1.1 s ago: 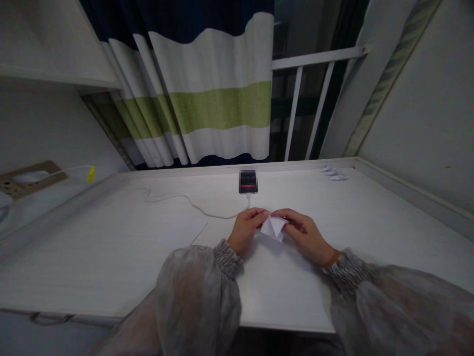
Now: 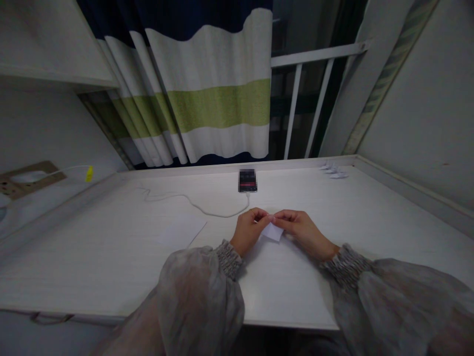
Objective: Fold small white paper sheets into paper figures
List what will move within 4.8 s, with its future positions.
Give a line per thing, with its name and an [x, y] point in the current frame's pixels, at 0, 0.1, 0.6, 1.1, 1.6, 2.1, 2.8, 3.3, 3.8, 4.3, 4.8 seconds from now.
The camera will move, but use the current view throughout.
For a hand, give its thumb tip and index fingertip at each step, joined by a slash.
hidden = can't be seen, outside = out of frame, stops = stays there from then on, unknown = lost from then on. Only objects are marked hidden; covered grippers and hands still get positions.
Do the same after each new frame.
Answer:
left hand: [272, 216]/[270, 220] [272, 217]/[269, 220] [273, 214]/[265, 222] [281, 226]/[271, 220] [284, 230]/[266, 216] [284, 231]/[267, 217] [278, 222]/[257, 211] [271, 213]/[267, 219] [279, 220]/[273, 224] [278, 225]/[272, 222] [274, 220]/[267, 221]
right hand: [270, 221]/[272, 223] [270, 221]/[272, 223] [270, 222]/[272, 226] [275, 216]/[275, 223] [274, 217]/[276, 225] [273, 218]/[274, 224] [277, 217]/[279, 223] [276, 222]/[279, 226] [277, 222]/[280, 228] [277, 221]/[281, 226] [283, 215]/[285, 219]

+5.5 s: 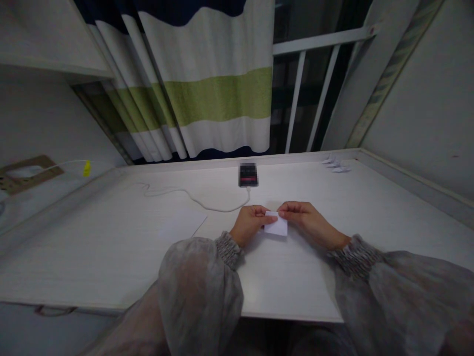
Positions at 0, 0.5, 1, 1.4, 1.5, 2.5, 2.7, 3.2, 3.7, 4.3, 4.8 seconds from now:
folded white paper: [276, 224] [270, 208] [276, 213] [274, 208] [274, 208] [271, 229] [272, 229] [275, 232] stops
left hand: [280, 219]/[272, 218] [271, 204]/[264, 205] [276, 210]/[267, 206] [271, 206]/[267, 195] [271, 206]/[267, 195] [268, 223]/[268, 222] [268, 223]/[270, 223] [270, 224]/[278, 225] [271, 227]/[278, 228] [275, 227]/[277, 229] [276, 227]/[276, 230]
right hand: [278, 213]/[279, 217] [275, 209]/[278, 219] [281, 205]/[285, 214] [280, 204]/[281, 211] [280, 204]/[281, 211] [278, 223]/[276, 223] [281, 224]/[276, 226] [283, 225]/[277, 228] [285, 226]/[280, 232] stops

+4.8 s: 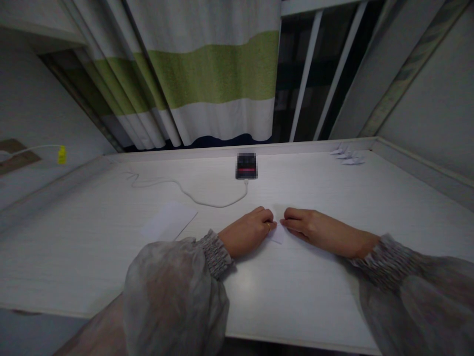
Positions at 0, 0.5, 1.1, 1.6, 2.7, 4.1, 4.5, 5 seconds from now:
left hand: [276, 228]/[275, 230] [279, 231]/[279, 228] [279, 231]/[277, 230] [279, 230]/[277, 230] [267, 230]/[278, 231] [267, 231]/[276, 229] [268, 229]/[274, 229] [263, 232]/[268, 232]

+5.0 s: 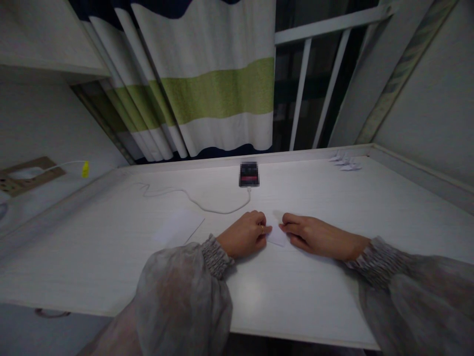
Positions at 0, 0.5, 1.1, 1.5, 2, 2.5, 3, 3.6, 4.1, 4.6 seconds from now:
folded white paper: [277, 236] [277, 235] [278, 236] [277, 235] [278, 236] [279, 233] [282, 234] [283, 232] stops
left hand: [265, 236]/[270, 236] [265, 234]/[263, 239] [266, 239]/[272, 238] [267, 235]/[266, 239] [272, 235]/[270, 238] [275, 239]/[272, 240] [278, 252]/[284, 242] [291, 275]/[291, 236] [283, 262]/[283, 238] [283, 262]/[283, 238]
right hand: [289, 235]/[281, 238] [289, 236]/[281, 239] [289, 237]/[273, 233] [292, 233]/[280, 232] [285, 244]/[280, 230] [286, 236]/[284, 228] [288, 226]/[292, 227] [291, 227]/[289, 229] [291, 227]/[285, 226] [290, 227]/[281, 217]

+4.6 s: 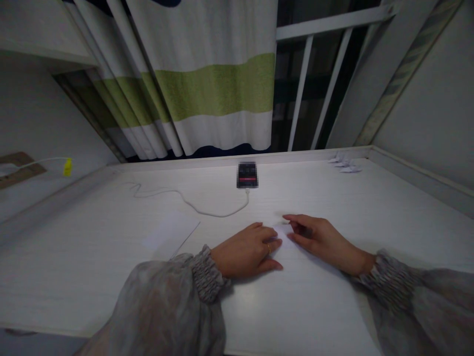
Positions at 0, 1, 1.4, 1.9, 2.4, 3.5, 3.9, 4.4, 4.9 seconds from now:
left hand: [282, 272]/[282, 245] [281, 271]/[283, 247] [280, 272]/[283, 245] [281, 272]/[283, 245] [281, 270]/[283, 245] [279, 267]/[282, 243] [279, 267]/[282, 245] [277, 267]/[281, 238] [283, 269]/[281, 235]
right hand: [290, 233]/[280, 222] [293, 243]/[281, 243] [294, 244]/[281, 242] [294, 243]/[281, 243] [294, 243]/[282, 242] [293, 243]/[282, 243] [293, 244]/[282, 244] [300, 248]/[283, 244] [301, 241]/[287, 241]

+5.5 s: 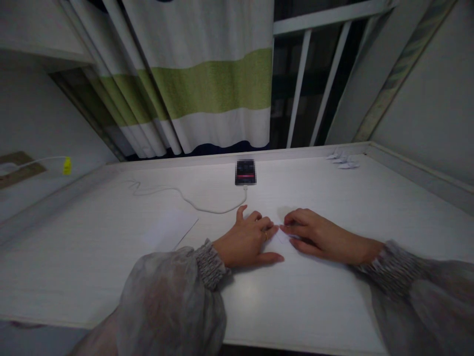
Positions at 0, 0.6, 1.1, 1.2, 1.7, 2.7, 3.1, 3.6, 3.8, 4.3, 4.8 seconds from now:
folded white paper: [281, 237] [284, 236] [282, 237] [282, 239] [280, 237] [278, 233] [278, 233] [281, 235] [283, 233] [278, 231] [267, 209]
left hand: [284, 263]/[281, 230] [283, 263]/[281, 230] [291, 260]/[282, 230] [293, 261]/[283, 229] [288, 256]/[276, 230] [282, 244]/[274, 231] [271, 225]/[273, 224] [275, 228]/[268, 222] [275, 228]/[268, 222] [279, 234]/[272, 220] [268, 212]/[264, 210]
right hand: [292, 241]/[280, 235] [302, 240]/[287, 236] [285, 245]/[280, 236] [285, 245]/[281, 236] [293, 245]/[286, 239] [297, 249]/[285, 245] [299, 249]/[288, 248] [296, 235]/[285, 233] [292, 223]/[287, 221] [290, 234]/[285, 226] [277, 199]/[276, 198]

